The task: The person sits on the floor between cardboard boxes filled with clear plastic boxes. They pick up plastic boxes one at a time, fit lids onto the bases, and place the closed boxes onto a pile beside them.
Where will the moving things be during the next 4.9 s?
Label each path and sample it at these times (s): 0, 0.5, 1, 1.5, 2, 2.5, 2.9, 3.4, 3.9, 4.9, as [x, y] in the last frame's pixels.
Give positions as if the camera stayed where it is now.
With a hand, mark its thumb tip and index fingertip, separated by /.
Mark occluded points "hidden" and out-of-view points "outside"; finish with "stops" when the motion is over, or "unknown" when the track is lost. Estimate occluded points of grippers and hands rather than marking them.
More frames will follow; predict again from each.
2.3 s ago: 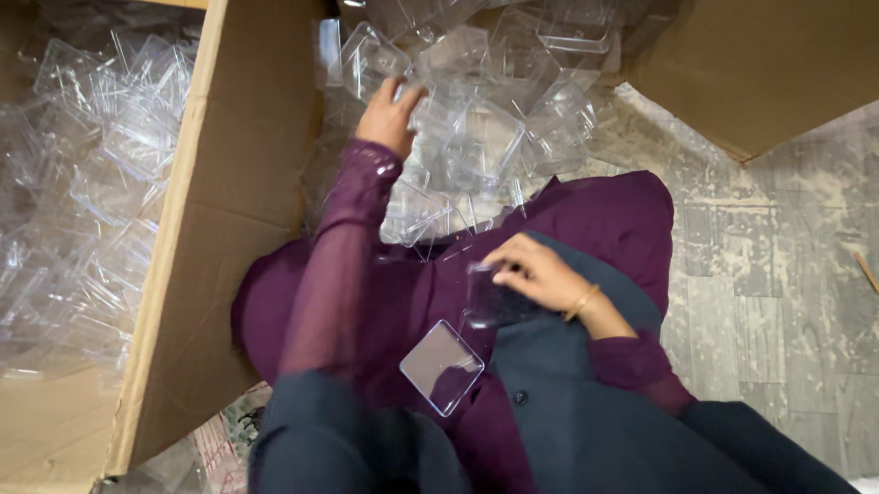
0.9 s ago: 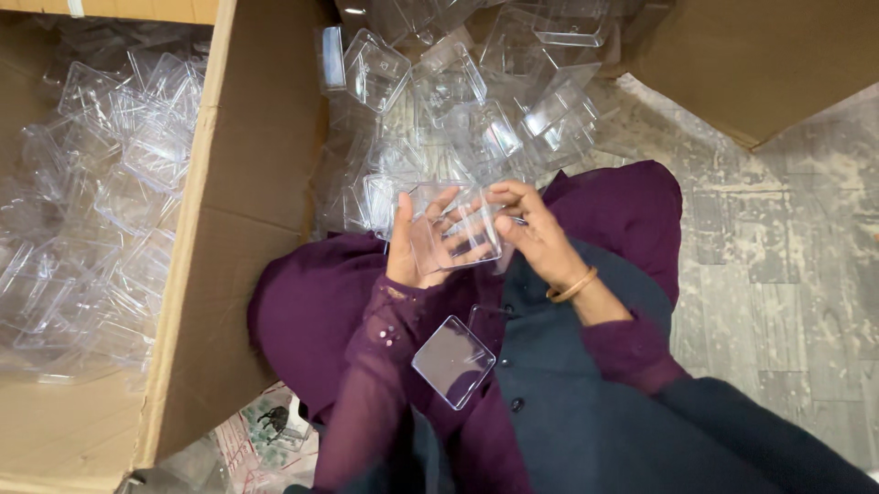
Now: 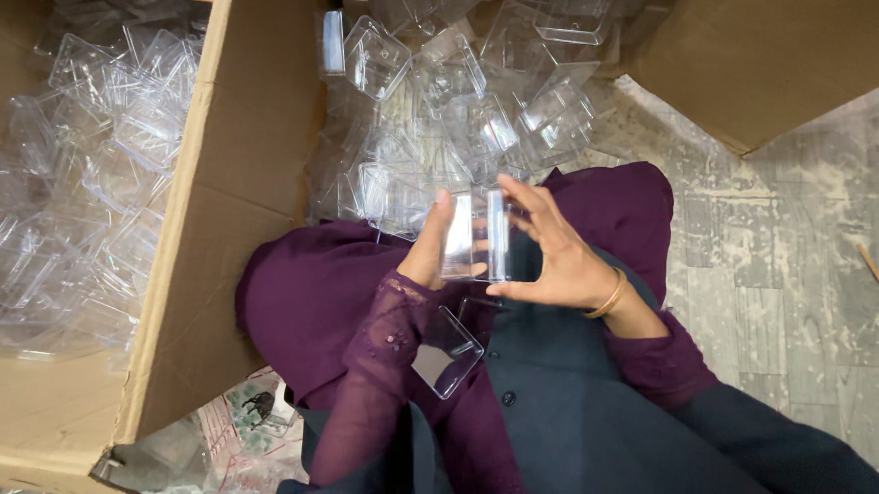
clear plastic box base: [459, 236] [469, 236] [466, 237] [470, 244] [477, 243] [755, 206] [755, 208] [739, 218] stops
clear plastic lid: [497, 235] [498, 235] [496, 236] [500, 243] [504, 242] [767, 202] [767, 203] [750, 217] stops
clear plastic box base: hidden hidden hidden hidden hidden hidden [497, 192] [377, 184] [377, 201] [379, 197]
clear plastic lid: hidden hidden hidden hidden hidden hidden hidden [485, 175] [471, 169] [423, 210]
left hand: [441, 193]/[485, 202] [451, 194]/[486, 201] [443, 190]/[495, 203] [449, 194]/[493, 208] [460, 195]/[510, 212] [433, 186]/[425, 162] [506, 195]/[493, 161] [348, 189]/[346, 156] [318, 180]/[370, 164] [322, 181]/[371, 169]
right hand: [495, 292]/[504, 182] [490, 293]/[495, 183] [488, 298]/[493, 186] [494, 305]/[497, 192] [492, 304]/[496, 192] [709, 191]/[797, 159] [727, 186]/[792, 165] [494, 199]/[488, 180] [492, 201]/[474, 190] [446, 206]/[431, 192]

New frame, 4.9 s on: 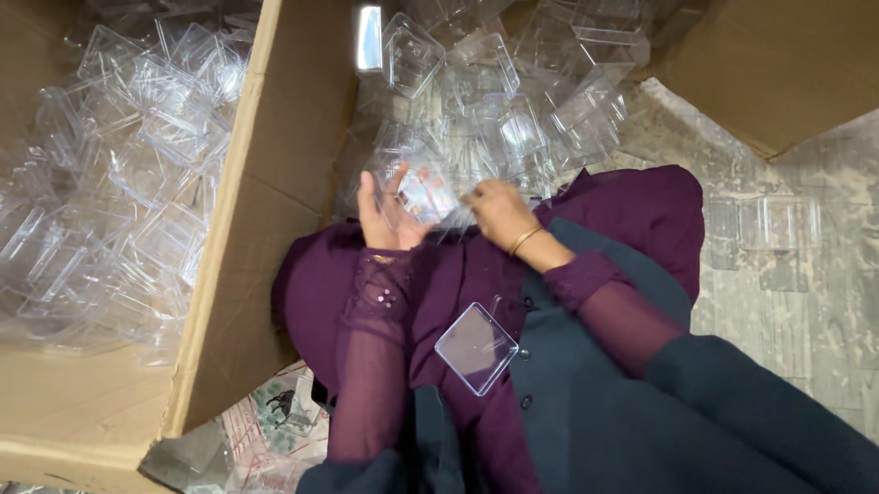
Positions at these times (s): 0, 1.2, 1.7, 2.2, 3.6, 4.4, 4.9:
clear plastic box base: [416, 195] [432, 198] [438, 194] [442, 196] [812, 218] stops
clear plastic lid: [456, 209] [473, 196] [472, 194] [470, 197] [827, 219] stops
left hand: [362, 177]/[407, 166] [410, 173]/[447, 168] [418, 175]/[455, 171] [422, 178]/[456, 175] [409, 190]/[420, 188] [417, 189]/[427, 187] [428, 187]/[439, 182]
right hand: [479, 205]/[464, 190] [467, 252]/[459, 155] [463, 250]/[459, 150] [463, 256]/[461, 155] [766, 220]/[842, 200] [638, 158]/[645, 137] [635, 118]/[629, 141]

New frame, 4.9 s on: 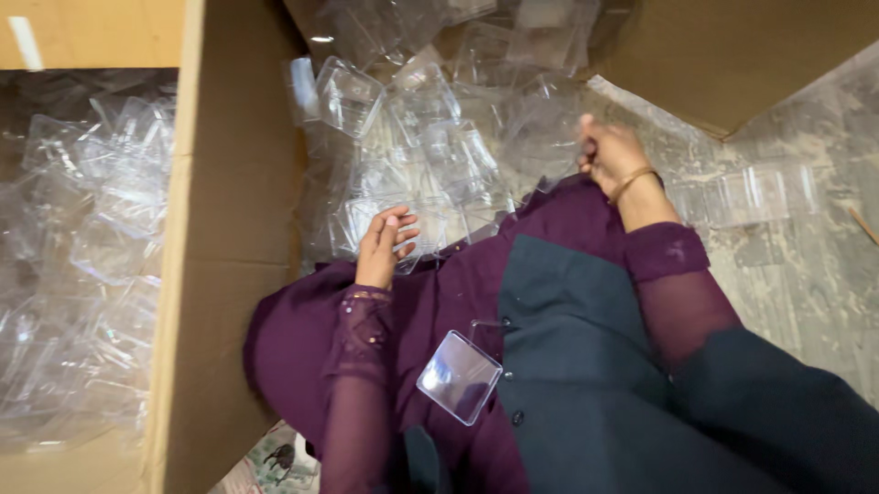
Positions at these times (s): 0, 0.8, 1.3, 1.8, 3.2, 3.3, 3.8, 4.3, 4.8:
clear plastic box base: [547, 123] [321, 226] [400, 243] [411, 250] [802, 197] [801, 194] stops
clear plastic lid: hidden [380, 235] [460, 229] [444, 257] [822, 195] [821, 192] [821, 181] [813, 188] [813, 188]
left hand: [393, 220]/[403, 211] [297, 227]/[295, 202] [361, 224]/[385, 202] [373, 225]/[408, 205] [374, 227]/[394, 217] [381, 229]/[402, 220] [381, 228]/[402, 221] [387, 223]/[409, 216] [422, 235]/[425, 204]
right hand: [584, 119]/[582, 142] [416, 261]/[392, 232] [460, 212]/[467, 190] [467, 275]/[464, 181] [756, 183]/[854, 130] [770, 196]/[849, 155] [765, 191]/[839, 156] [586, 190]/[612, 144] [484, 275]/[470, 191]

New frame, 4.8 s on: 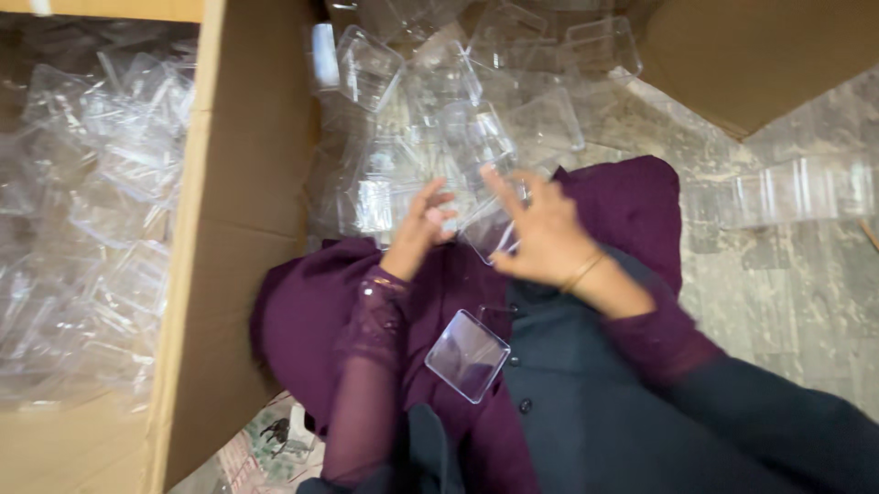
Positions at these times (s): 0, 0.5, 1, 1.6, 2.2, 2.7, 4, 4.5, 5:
clear plastic box base: [456, 213] [459, 240] [440, 224] [436, 230] [432, 235] [441, 236] [860, 183] stops
clear plastic lid: [490, 231] [488, 219] [493, 193] [464, 226] [463, 231] [473, 235] [875, 176] hidden hidden
clear plastic box base: [547, 126] [547, 126] [547, 126] [547, 126] [547, 126] [547, 126] [544, 128] [384, 204] [347, 208]
left hand: [437, 214]/[440, 184] [427, 211]/[456, 197] [398, 195]/[431, 176] [412, 198]/[450, 189] [416, 202]/[451, 194] [419, 202]/[456, 195] [403, 199]/[425, 194] [353, 202]/[348, 173] [295, 214]/[316, 174]
right hand: [498, 257]/[491, 171] [469, 211]/[485, 151] [502, 207]/[492, 178] [464, 275]/[459, 175] [461, 282]/[448, 184] [464, 280]/[458, 184] [557, 172]/[564, 139] [434, 231]/[427, 202] [412, 251]/[390, 194]

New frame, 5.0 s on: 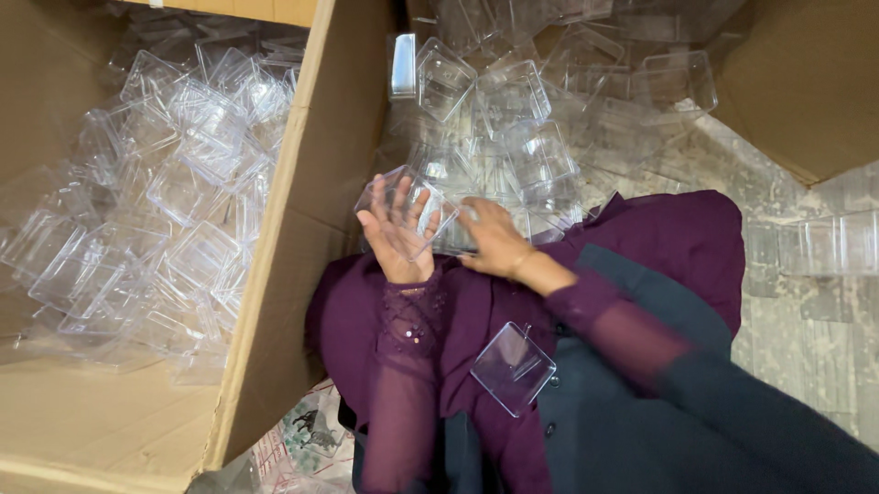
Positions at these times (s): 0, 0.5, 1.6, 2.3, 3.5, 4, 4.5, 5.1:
clear plastic box base: [405, 213] [479, 232] [612, 238] outside hidden hidden hidden hidden
clear plastic lid: [460, 226] [552, 220] [636, 245] outside hidden hidden hidden hidden
clear plastic box base: hidden hidden hidden hidden [404, 195] [431, 221] [478, 245] [490, 249]
clear plastic lid: hidden hidden hidden hidden hidden [504, 216] [502, 253] [519, 251]
left hand: [361, 214]/[381, 177] [442, 199]/[479, 193] [458, 220]/[481, 209] [431, 214]/[452, 210] [395, 207]/[380, 177] [388, 207]/[410, 179] [461, 212]/[491, 209] [474, 215]/[506, 214]
right hand: [460, 262]/[446, 204] [543, 254]/[554, 165] [604, 279]/[651, 193] outside [463, 257]/[465, 196] [511, 216]/[501, 190] [502, 265]/[518, 246] [506, 299]/[517, 199]

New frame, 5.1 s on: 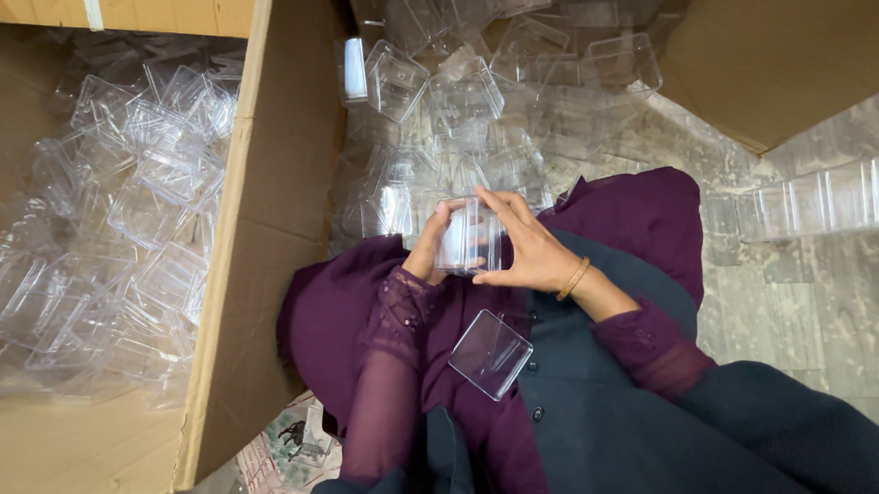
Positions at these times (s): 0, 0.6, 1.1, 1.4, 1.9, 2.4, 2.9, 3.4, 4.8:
clear plastic box base: [459, 236] [468, 237] outside hidden hidden hidden hidden hidden outside
clear plastic lid: [488, 235] [499, 238] outside hidden hidden hidden hidden hidden hidden
clear plastic box base: hidden hidden hidden [482, 231] [446, 216] [442, 219] [456, 223] [479, 253] outside
clear plastic lid: hidden hidden hidden [519, 234] [485, 202] [477, 215] [484, 228] [487, 246] outside
left hand: [441, 205]/[473, 202] [441, 212]/[468, 207] [411, 208]/[432, 201] [449, 230]/[451, 193] [409, 194]/[428, 175] [425, 195]/[448, 177] [434, 201]/[447, 184] [459, 215]/[474, 218] [389, 211]/[393, 199]
right hand: [479, 282]/[477, 183] [489, 278]/[498, 186] outside [519, 228]/[524, 186] [490, 239]/[498, 146] [474, 264]/[457, 171] [474, 261]/[465, 178] [473, 223]/[471, 221] outside

